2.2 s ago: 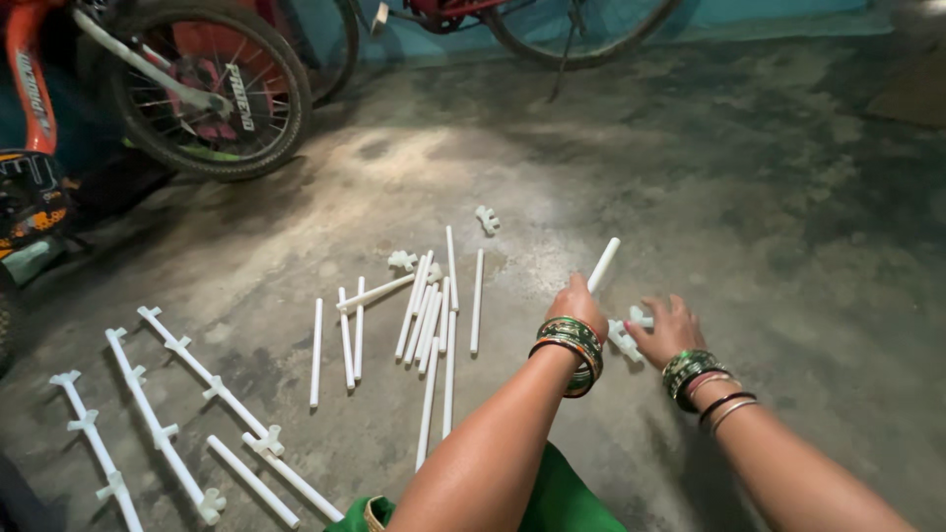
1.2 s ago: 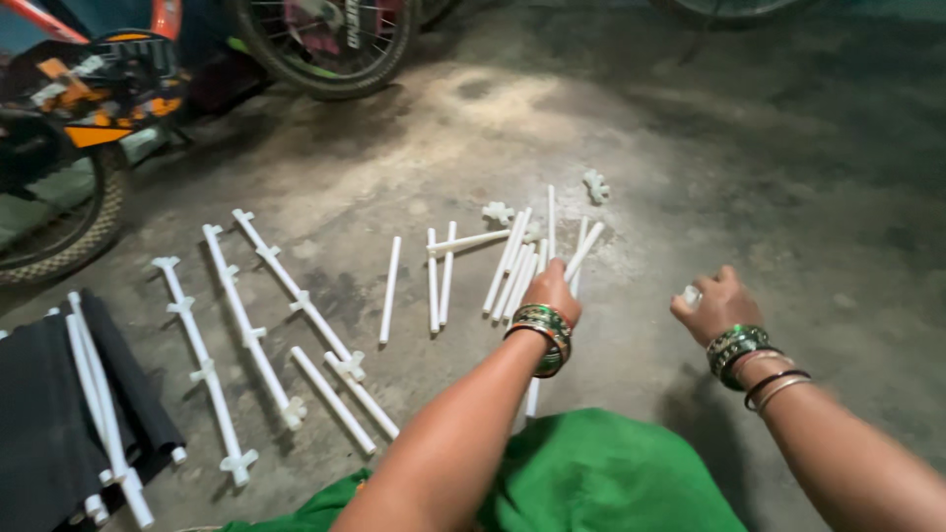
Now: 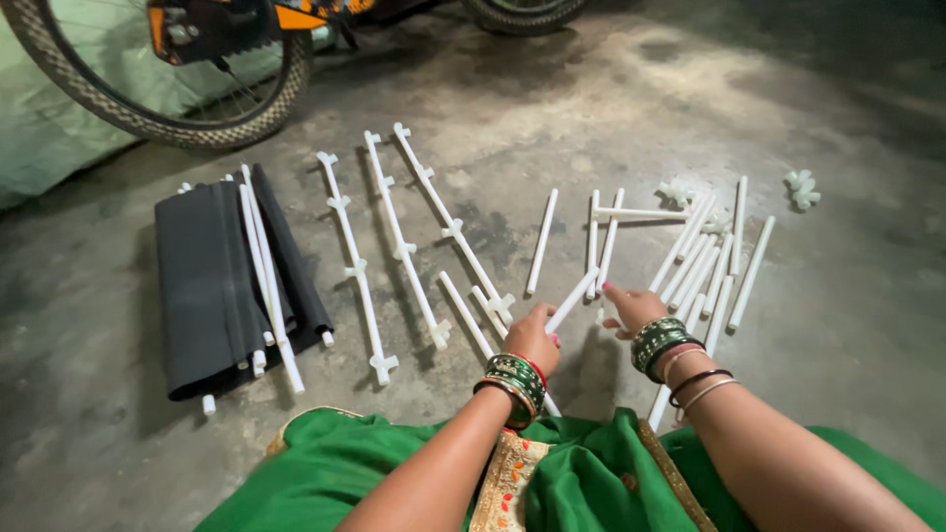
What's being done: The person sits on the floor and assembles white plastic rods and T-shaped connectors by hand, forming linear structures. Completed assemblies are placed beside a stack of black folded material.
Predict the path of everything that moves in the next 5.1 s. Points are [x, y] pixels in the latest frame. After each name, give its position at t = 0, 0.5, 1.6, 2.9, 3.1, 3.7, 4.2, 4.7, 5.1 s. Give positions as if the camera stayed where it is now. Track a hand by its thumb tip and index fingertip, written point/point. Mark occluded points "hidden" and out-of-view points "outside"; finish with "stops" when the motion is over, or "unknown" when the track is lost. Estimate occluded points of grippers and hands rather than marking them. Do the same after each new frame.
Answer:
white plastic rod: [569, 303] [563, 293] [557, 304] [568, 294] [570, 293] [575, 291] [568, 262] [567, 223] [639, 257]
white plastic connector: [603, 307] [609, 286] [613, 286] [617, 280] [616, 273] [615, 267] [617, 250] [539, 295] [568, 303]
left hand: [549, 334]/[555, 313] [544, 324]/[550, 305] [536, 329]/[540, 312] [544, 317]/[553, 296] [544, 316]/[551, 300] [549, 305]/[556, 291] [531, 269]/[527, 225] [548, 271]/[550, 258] [573, 287]/[575, 281]
right hand: [607, 285]/[610, 299] [639, 279]/[632, 282] [606, 316]/[612, 300] [616, 281]/[622, 273] [622, 282]/[625, 267] [626, 270]/[621, 260] [625, 256]/[624, 243] [561, 299]/[554, 303] [621, 250]/[611, 255]

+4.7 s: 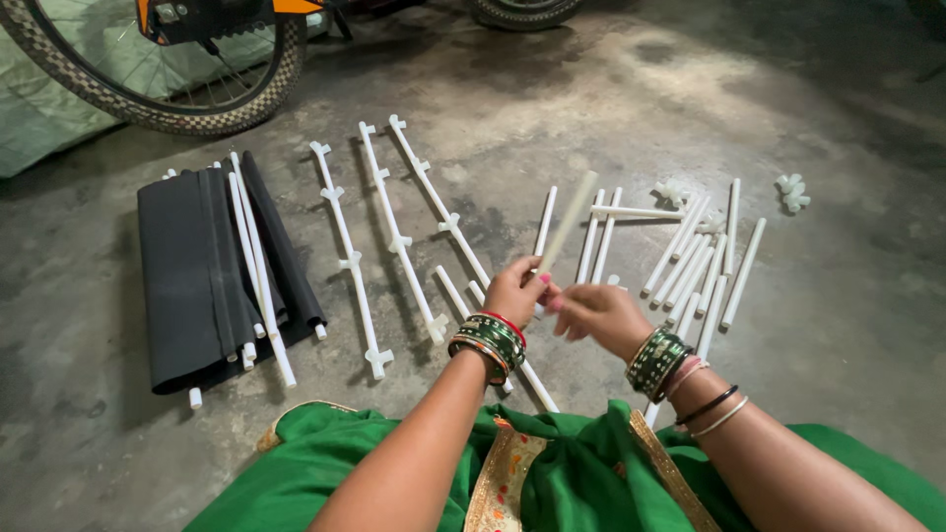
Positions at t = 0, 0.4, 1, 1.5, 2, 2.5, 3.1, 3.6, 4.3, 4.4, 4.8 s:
white plastic rod: [566, 226] [636, 261] [622, 259] [633, 268] [601, 278] [509, 240] [535, 249] [588, 275] [589, 277] [588, 277] [578, 290]
white plastic connector: [538, 296] [567, 304] [538, 288] [562, 289] [544, 298] [532, 304] [570, 296] [608, 287] stops
white plastic connector: [613, 282] [613, 282] [613, 282] [613, 282] [613, 282] [613, 282] [596, 252] [649, 252] [640, 244] [641, 241] [629, 247]
left hand: [546, 273]/[548, 261] [571, 289]/[573, 283] [562, 296]/[562, 274] [568, 305]/[565, 271] [563, 306]/[556, 280] [497, 275]/[496, 274] [510, 286]/[517, 268] [554, 296]/[562, 277] [551, 301]/[559, 285] [549, 300]/[556, 283] [536, 313]/[555, 306]
right hand: [559, 300]/[552, 304] [619, 254]/[609, 258] [618, 256]/[613, 252] [622, 264]/[615, 271] [591, 275]/[582, 279] [542, 316]/[529, 295] [602, 259]/[606, 258] [654, 251]/[638, 255] [647, 248]/[630, 246] [646, 247]/[628, 246] [633, 257]/[615, 257]

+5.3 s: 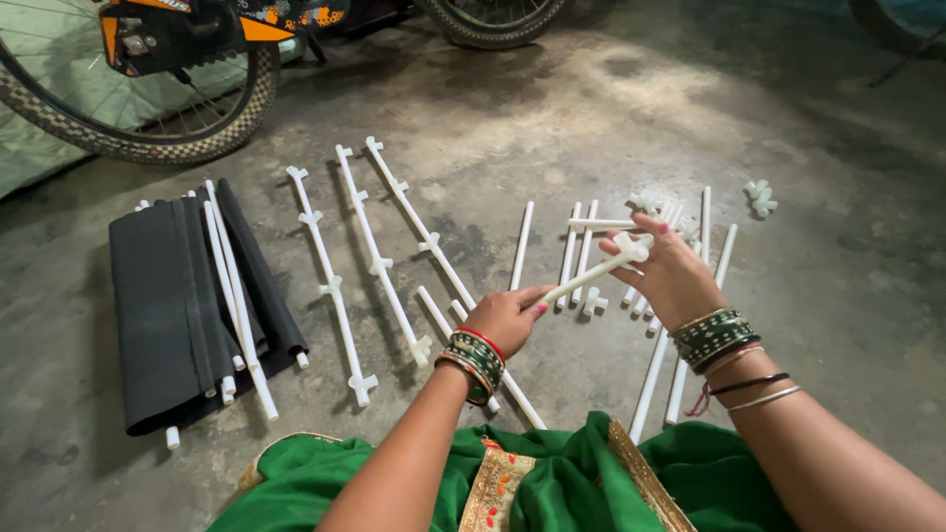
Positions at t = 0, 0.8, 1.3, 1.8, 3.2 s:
white plastic rod: [582, 278] [589, 297] [581, 287] [588, 298] [576, 288]
white plastic connector: [631, 248] [635, 259] [629, 275] [631, 283] [648, 282]
left hand: [545, 307]/[554, 290] [560, 323]/[574, 317] [541, 309]/[550, 291] [553, 319]/[548, 319] [528, 284]/[522, 274]
right hand: [660, 228]/[630, 222] [652, 241]/[627, 234] [643, 258]/[621, 258] [636, 255]/[634, 275] [658, 259]/[650, 272]

